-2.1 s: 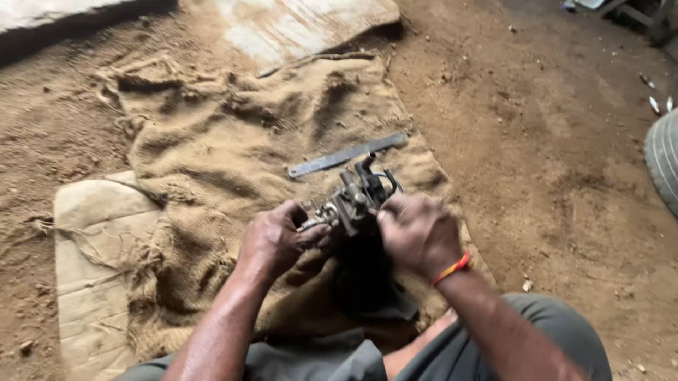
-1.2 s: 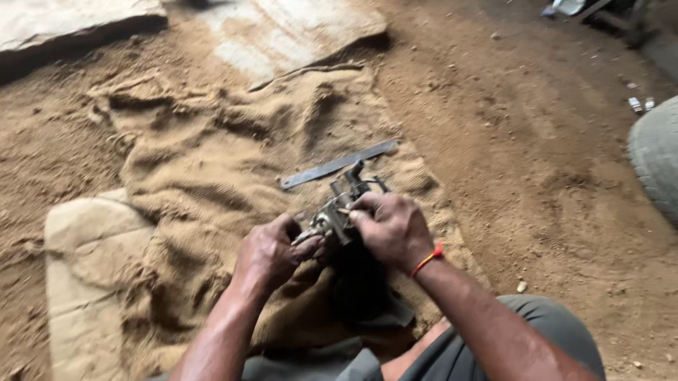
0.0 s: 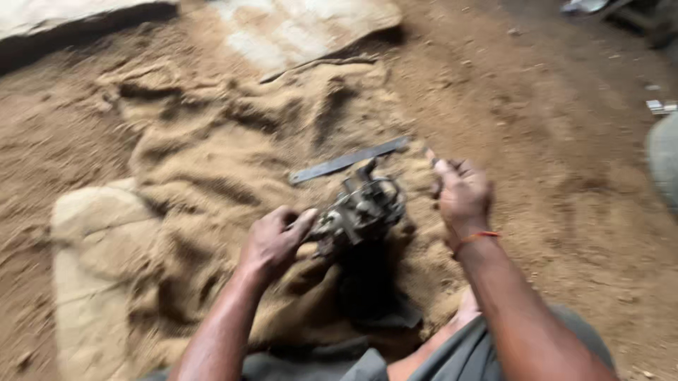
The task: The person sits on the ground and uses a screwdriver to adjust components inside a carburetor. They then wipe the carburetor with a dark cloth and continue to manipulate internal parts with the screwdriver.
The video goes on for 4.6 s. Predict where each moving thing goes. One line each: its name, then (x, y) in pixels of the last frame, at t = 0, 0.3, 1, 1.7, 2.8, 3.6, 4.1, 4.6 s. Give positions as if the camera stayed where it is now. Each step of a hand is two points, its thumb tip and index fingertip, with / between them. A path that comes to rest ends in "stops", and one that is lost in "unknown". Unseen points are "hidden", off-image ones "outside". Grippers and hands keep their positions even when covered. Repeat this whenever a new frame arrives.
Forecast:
metal carburetor: (358, 212) (363, 211) (414, 178) (374, 191) (316, 176) (309, 186) (310, 180) (304, 188)
dark cloth: (378, 296) (378, 296) (378, 296) (378, 296) (374, 282) (307, 139) (323, 213) (266, 176)
thin screwdriver: (432, 157) hidden hidden hidden (407, 209) stops
left hand: (316, 221)/(299, 231) (301, 211)/(289, 231) (346, 224)/(342, 188) (335, 234)/(323, 218) (282, 208)/(290, 229) (291, 219)/(300, 239) stops
right hand: (434, 159)/(430, 170) (404, 182)/(399, 191) (455, 158)/(456, 138) (426, 169)/(406, 163) (374, 248)/(367, 236) (323, 178)/(314, 158) (368, 173)/(354, 173) (303, 182)/(300, 158)

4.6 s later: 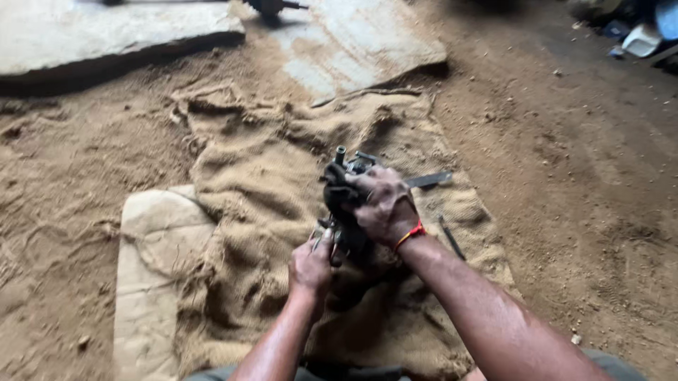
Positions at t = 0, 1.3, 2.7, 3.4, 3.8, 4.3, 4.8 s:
dark cloth: (344, 199) (369, 184) (363, 179) (365, 180) (399, 229) (385, 245) (388, 235)
right hand: (349, 202)/(348, 179) (370, 206)/(364, 192) (352, 210)/(357, 201) (359, 217)/(359, 210) (423, 208)/(408, 205) (380, 213)/(378, 202) (389, 206)/(379, 196)

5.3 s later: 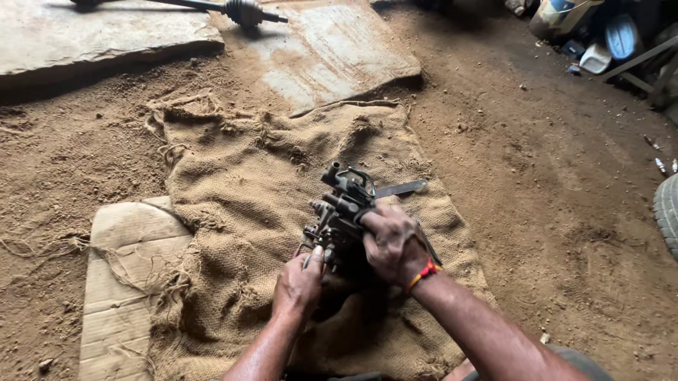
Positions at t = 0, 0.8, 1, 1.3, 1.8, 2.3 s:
metal carburetor: (341, 215) (339, 224) (336, 229) (338, 229) (344, 229) (333, 222)
dark cloth: (373, 265) (376, 203) (364, 202) (369, 209) (390, 235) (358, 215)
left hand: (318, 249)/(321, 273) (352, 269)/(355, 288) (347, 269)/(354, 293) (339, 270)/(348, 293) (350, 270)/(343, 283) (331, 261)/(348, 281)
right hand: (369, 232)/(363, 223) (354, 244)/(354, 220) (361, 241)/(354, 210) (365, 241)/(357, 215) (396, 215)/(385, 207) (354, 270)/(340, 243)

